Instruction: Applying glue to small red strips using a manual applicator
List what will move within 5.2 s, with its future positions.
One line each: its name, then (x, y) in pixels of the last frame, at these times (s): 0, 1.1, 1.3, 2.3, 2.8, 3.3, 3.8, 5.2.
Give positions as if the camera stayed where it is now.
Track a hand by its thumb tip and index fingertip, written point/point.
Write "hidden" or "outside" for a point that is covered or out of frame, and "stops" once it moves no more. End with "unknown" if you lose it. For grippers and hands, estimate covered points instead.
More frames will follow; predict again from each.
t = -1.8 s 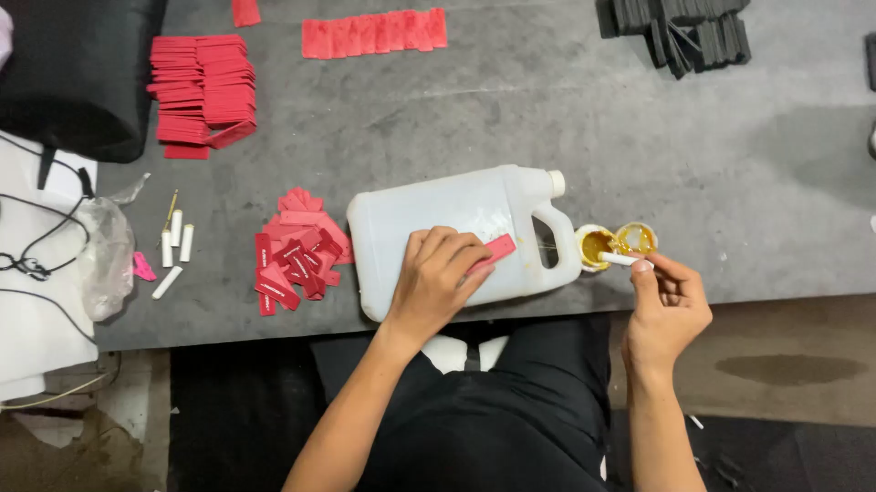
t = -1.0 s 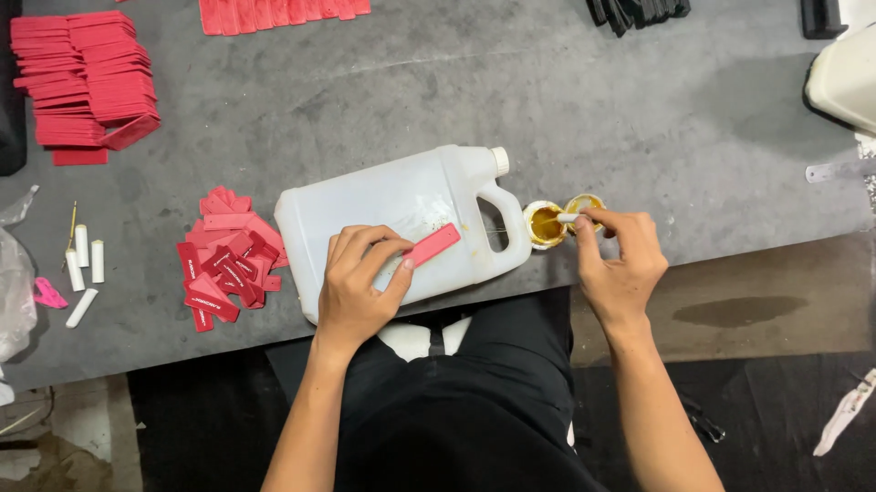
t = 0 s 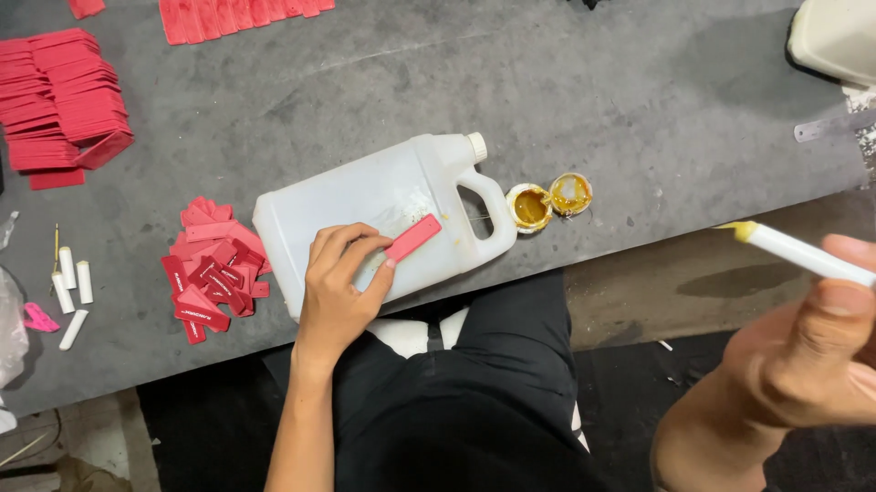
white glue applicator stick: (805, 254) (412, 240) (408, 252) (397, 239) (400, 251) (391, 262) (393, 249) (410, 242)
left hand: (386, 256)/(390, 244) (363, 255)/(370, 247) (355, 253)/(366, 246) (337, 250)/(349, 242) (334, 249)/(347, 242) (333, 250)/(346, 242) (336, 249)/(349, 242) (342, 250)/(354, 243)
right hand: (852, 275)/(839, 255) (424, 245)/(421, 244) (422, 251)/(419, 252) (415, 237)/(404, 241) (417, 248)/(406, 251) (410, 259)/(396, 263) (410, 247)/(399, 252) (427, 241)/(417, 245)

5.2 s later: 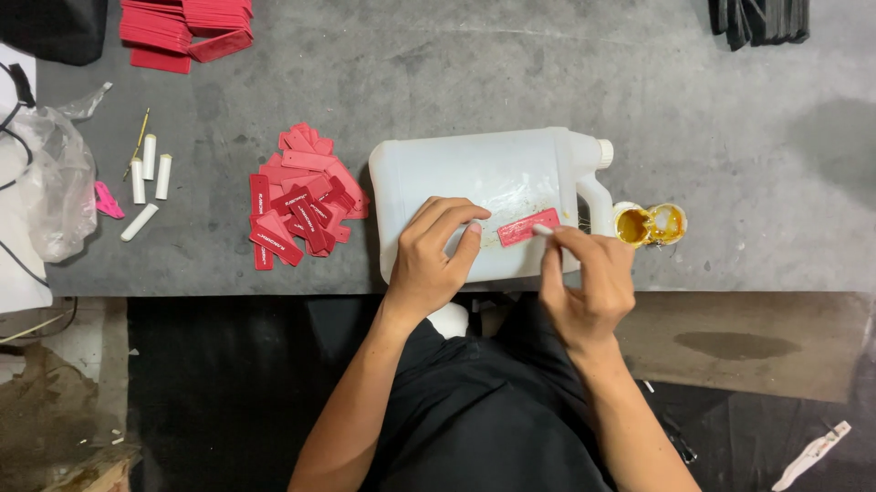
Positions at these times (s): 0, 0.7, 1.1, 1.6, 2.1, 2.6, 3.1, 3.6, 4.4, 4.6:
white glue applicator stick: (543, 231) (555, 227) (600, 248) (647, 224) (665, 241) (735, 258) (739, 261) (566, 221) (541, 232) (546, 233)
left hand: (472, 221)/(488, 217) (506, 247)/(508, 229) (510, 253)/(517, 227) (513, 243)/(521, 227) (513, 244)/(519, 225) (507, 237)/(515, 225) (510, 243)/(517, 226) (506, 241)/(515, 223) stops
right hand: (560, 235)/(555, 236) (574, 229)/(569, 230) (624, 245)/(628, 245) (660, 224)/(665, 222) (671, 242)/(677, 240) (756, 264)/(763, 271) (754, 268)/(772, 277) (578, 228)/(577, 227) (559, 236)/(552, 236) (563, 234)/(558, 235)

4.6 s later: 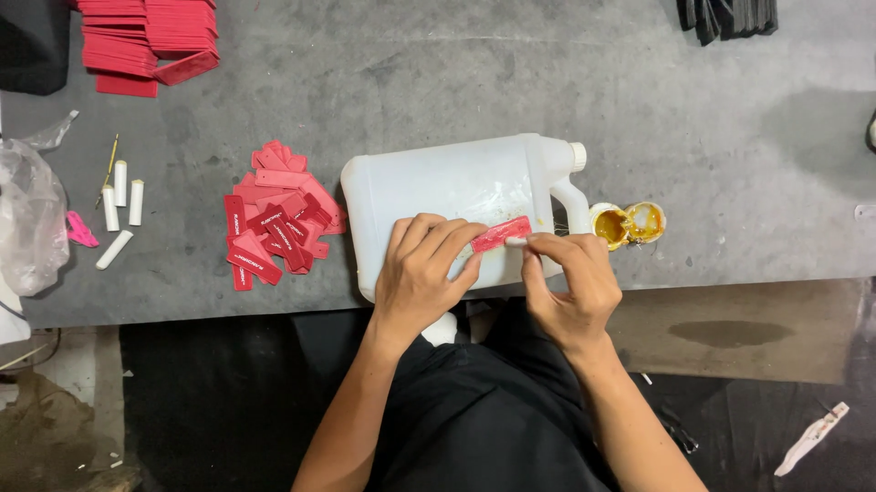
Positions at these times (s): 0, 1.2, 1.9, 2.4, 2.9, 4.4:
white glue applicator stick: (517, 242) (533, 224) (491, 257) (521, 236) (538, 218) (616, 269)
left hand: (480, 249)/(485, 230) (478, 250)/(485, 229) (439, 249)/(476, 223) (426, 248)/(454, 218) (427, 250)/(457, 218) (478, 262)/(492, 227)
right hand: (535, 242)/(529, 244) (548, 223)/(542, 227) (503, 264)/(498, 267) (537, 241)/(532, 240) (557, 220)/(552, 222) (628, 272)/(635, 278)

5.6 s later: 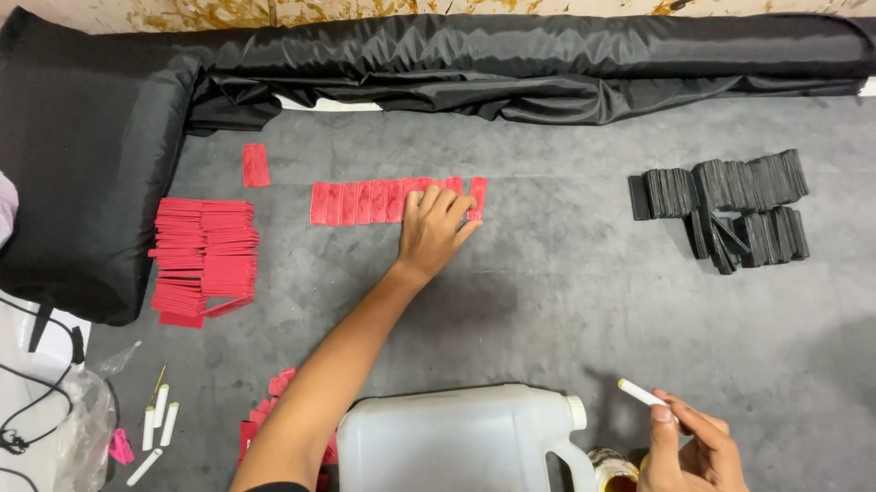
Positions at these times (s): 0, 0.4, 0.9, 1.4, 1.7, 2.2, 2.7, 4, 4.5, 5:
white glue applicator stick: (642, 394) (640, 406) (651, 413) (655, 420) (663, 432) (673, 454) (675, 461) (679, 481) outside outside
small red strip: (476, 198) (481, 206) (478, 201) (471, 205) (474, 202) (476, 198) (470, 193) (469, 201) (461, 210) (461, 210)
left hand: (478, 219)/(465, 211) (486, 233)/(502, 184) (475, 218)/(487, 182) (468, 213)/(489, 197) (464, 222)/(487, 201) (459, 223)/(479, 207) (469, 218)/(477, 203) (474, 220)/(471, 221) outside (298, 488)/(265, 478)
right hand: (660, 404)/(675, 411) (657, 415)/(670, 420) (668, 425)/(681, 430) (674, 431)/(687, 440) (684, 444)/(696, 452) (699, 469)/(712, 477) (701, 476)/(712, 483) (704, 491)/outside outside outside

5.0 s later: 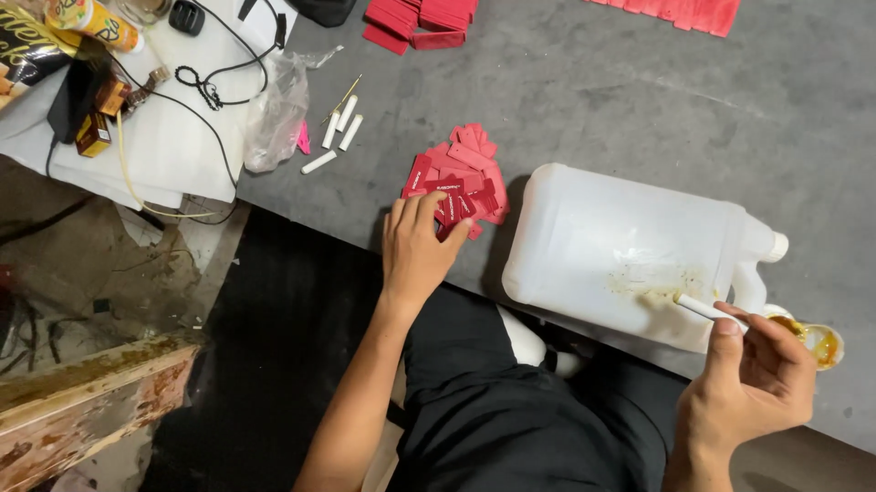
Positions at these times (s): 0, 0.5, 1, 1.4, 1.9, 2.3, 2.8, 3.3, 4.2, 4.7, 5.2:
white glue applicator stick: (710, 313) (704, 326) (724, 332) (729, 341) (744, 345) (732, 334) (727, 342) (731, 350) (763, 367) (747, 347) (738, 344)
small stack of red strips: (449, 205) (451, 200) (533, 212) (582, 216) (590, 221) stops
few red printed strips: hidden hidden hidden hidden (465, 186) (447, 191) (451, 191) (454, 200) (600, 236) stops
small red strip: hidden hidden (417, 217) (417, 217) (417, 217) (417, 217) (417, 217) (417, 217) (417, 217) (419, 223) (455, 213)
left hand: (467, 221)/(443, 199) (445, 232)/(449, 191) (525, 214)/(532, 219) (574, 233)/(594, 204) (518, 204)/(518, 178) (442, 208)/(450, 173) (449, 207)/(453, 189) (445, 211)/(455, 192) (598, 224)/(605, 195) (405, 222)/(419, 199) (447, 214)/(453, 205)
right hand: (732, 317)/(756, 322) (730, 331)/(752, 336) (751, 339)/(772, 345) (756, 353)/(778, 358) (773, 353)/(795, 359) (761, 343)/(784, 351) (755, 351)/(776, 358) (758, 360)/(779, 367) (792, 379)/(810, 387) (774, 354)/(794, 363) (768, 353)/(785, 362)

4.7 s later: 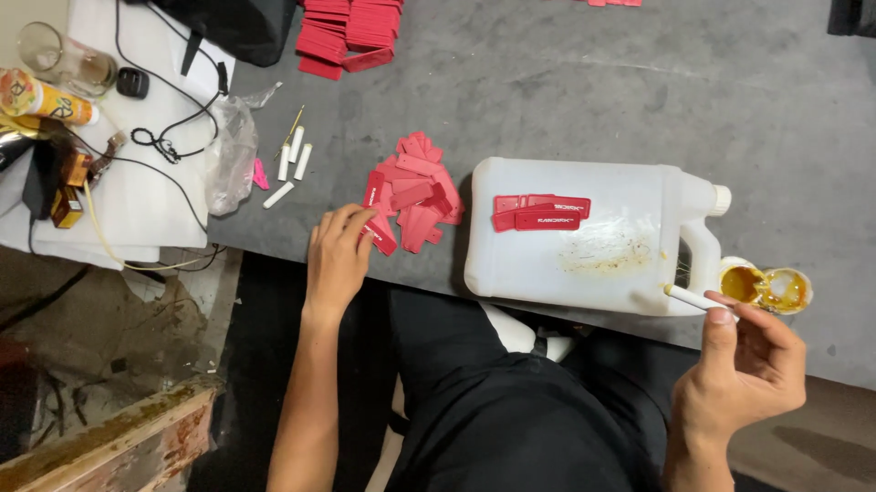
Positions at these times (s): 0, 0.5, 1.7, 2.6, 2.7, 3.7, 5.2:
white glue applicator stick: (698, 301) (689, 299) (592, 204) (661, 236) (680, 257) (810, 325) (800, 302)
small stack of red strips: (542, 210) (542, 210) (565, 226) (560, 204) (558, 207) (572, 202) (578, 204)
small red strip: (378, 235) (402, 220) hidden hidden hidden hidden (627, 255)
left hand: (367, 236)/(375, 211) (397, 222)/(400, 212) (555, 224)/(568, 214) (574, 226)/(585, 204) (565, 222)/(580, 207) (574, 218)/(582, 197) (599, 260)/(604, 257)
right hand: (724, 303)/(743, 309) (717, 303)/(734, 309) (615, 205)/(622, 196) (688, 244)/(700, 231) (708, 269)/(720, 255) (836, 344)/(852, 339) (814, 303)/(830, 309)

